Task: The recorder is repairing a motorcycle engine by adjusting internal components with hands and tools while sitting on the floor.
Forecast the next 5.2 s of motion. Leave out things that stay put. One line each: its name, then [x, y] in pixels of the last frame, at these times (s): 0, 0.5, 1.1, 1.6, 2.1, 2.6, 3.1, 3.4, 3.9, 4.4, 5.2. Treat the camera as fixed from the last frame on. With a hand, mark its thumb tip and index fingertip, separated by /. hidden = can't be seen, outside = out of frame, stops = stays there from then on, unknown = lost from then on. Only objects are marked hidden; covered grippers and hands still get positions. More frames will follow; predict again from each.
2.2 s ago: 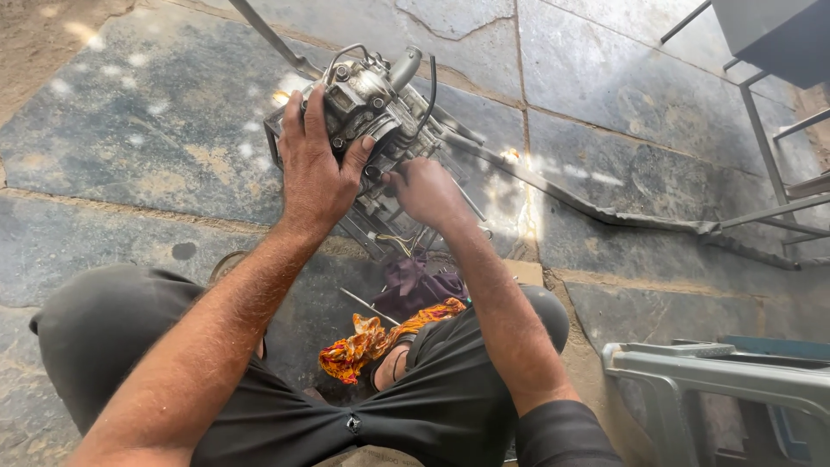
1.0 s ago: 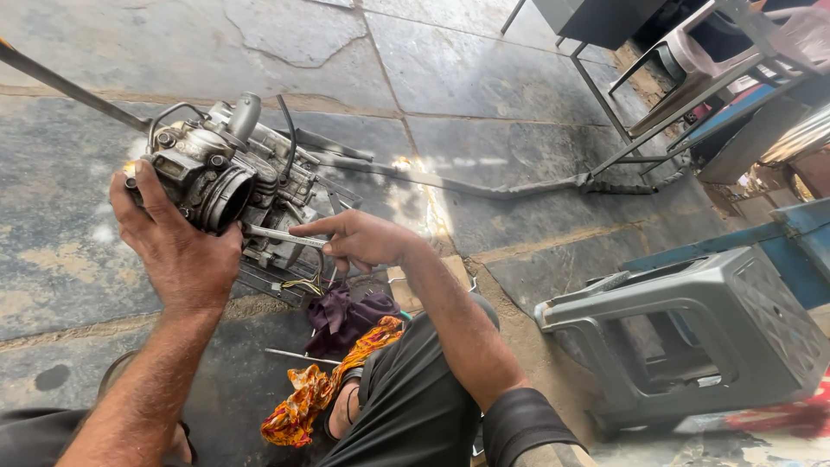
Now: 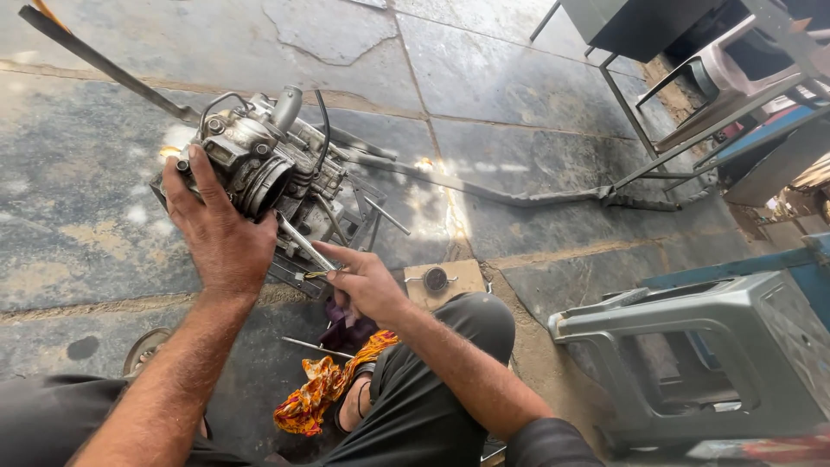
silver ring spanner: [318, 258] [309, 266] [340, 233] [337, 241] [325, 244] [327, 248] [317, 249] [321, 254] [368, 237] [363, 195] [322, 254]
left hand: [269, 211]/[195, 149] [277, 209]/[197, 152] [276, 216]/[196, 150] [270, 210]/[192, 147] [266, 215]/[186, 169] [261, 208]/[197, 170] [267, 200]/[200, 160] [275, 203]/[199, 155] [280, 208]/[190, 154] [276, 213]/[198, 148] [287, 218]/[203, 146]
right hand: [329, 277]/[314, 242] [315, 284]/[308, 252] [356, 242]/[344, 235] [340, 248]/[342, 265] [336, 248]/[329, 255] [333, 255]/[329, 260] [324, 257]/[321, 263] [321, 262]/[321, 271] [379, 252]/[376, 253] [362, 194]/[382, 202] [310, 225]/[301, 222]

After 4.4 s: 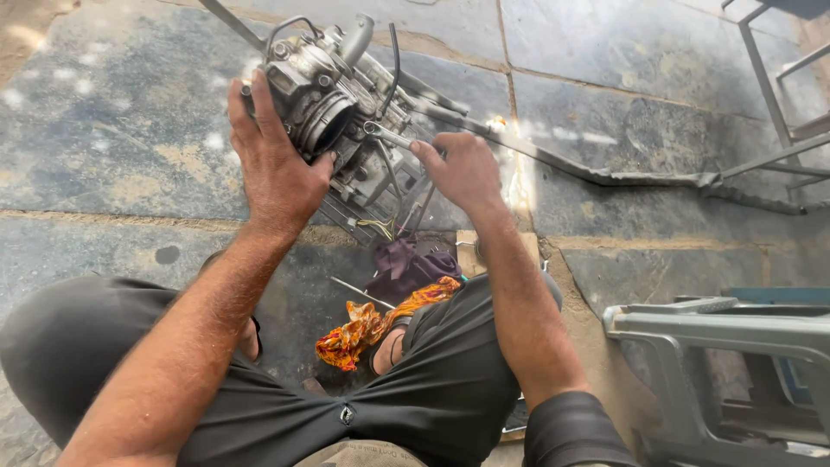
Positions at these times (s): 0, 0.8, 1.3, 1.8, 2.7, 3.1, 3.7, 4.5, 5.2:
silver ring spanner: [415, 148] [365, 204] [413, 149] [364, 201] [406, 163] [380, 196] [426, 154] [422, 157] [366, 199]
left hand: [326, 155]/[255, 75] [336, 162]/[259, 74] [337, 175]/[266, 70] [335, 172]/[259, 68] [330, 179]/[253, 76] [331, 177]/[260, 74] [343, 167]/[272, 62] stops
right hand: [413, 146]/[433, 158] [357, 171]/[349, 168] [389, 139]/[393, 144] [356, 160]/[347, 171] [374, 146]/[381, 148] [364, 164]/[356, 179] [386, 134]/[397, 142] [397, 137]/[400, 145] [364, 146]/[356, 160]

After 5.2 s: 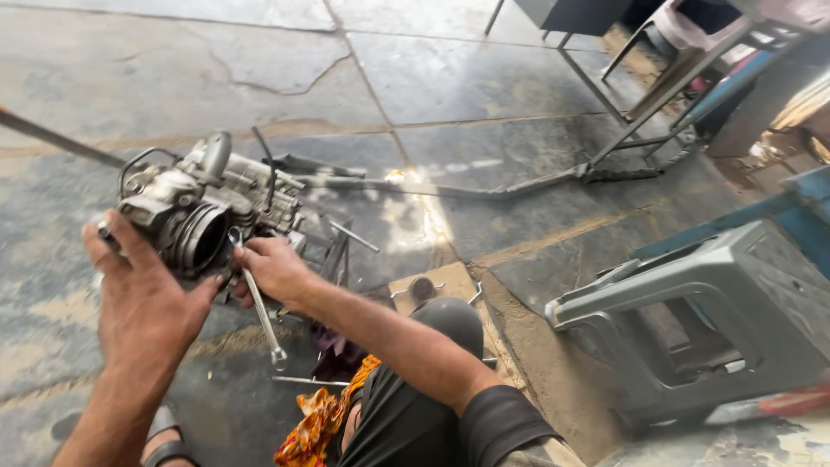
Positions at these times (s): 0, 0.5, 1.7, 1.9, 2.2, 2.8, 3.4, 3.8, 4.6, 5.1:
silver ring spanner: [257, 298] [293, 243] [283, 266] [282, 267] [283, 265] [283, 266] stops
right hand: [240, 249]/[236, 264] [234, 242]/[253, 247] [250, 255]/[263, 262] stops

